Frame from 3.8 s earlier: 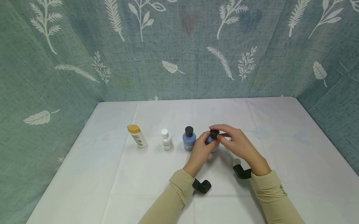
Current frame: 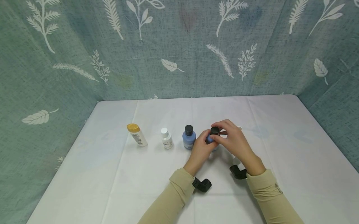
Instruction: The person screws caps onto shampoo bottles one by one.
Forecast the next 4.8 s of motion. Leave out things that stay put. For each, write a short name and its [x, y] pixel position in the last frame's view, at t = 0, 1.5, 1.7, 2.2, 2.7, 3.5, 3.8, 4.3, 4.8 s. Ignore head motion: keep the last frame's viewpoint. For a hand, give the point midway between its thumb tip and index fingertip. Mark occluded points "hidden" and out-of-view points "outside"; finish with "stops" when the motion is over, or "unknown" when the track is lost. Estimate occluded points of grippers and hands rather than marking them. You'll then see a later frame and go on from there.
white bottle cap: [237, 161] [237, 161] [237, 161] [237, 161] [237, 161] [234, 161] [234, 161] [234, 159] [248, 148]
left hand: [211, 135] [211, 131] [209, 129] [212, 125] [226, 133] [232, 130] [235, 130] stops
right hand: [205, 132] [212, 123] [213, 122] [219, 120] [228, 125] [230, 157] [225, 162] [225, 160] [236, 146]

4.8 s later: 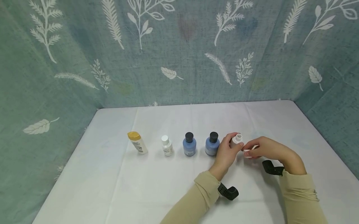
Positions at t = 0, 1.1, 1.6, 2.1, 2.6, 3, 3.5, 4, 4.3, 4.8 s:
white bottle cap: [247, 154] [243, 132] [241, 134] stops
right hand: [236, 152] [234, 130] [232, 133] stops

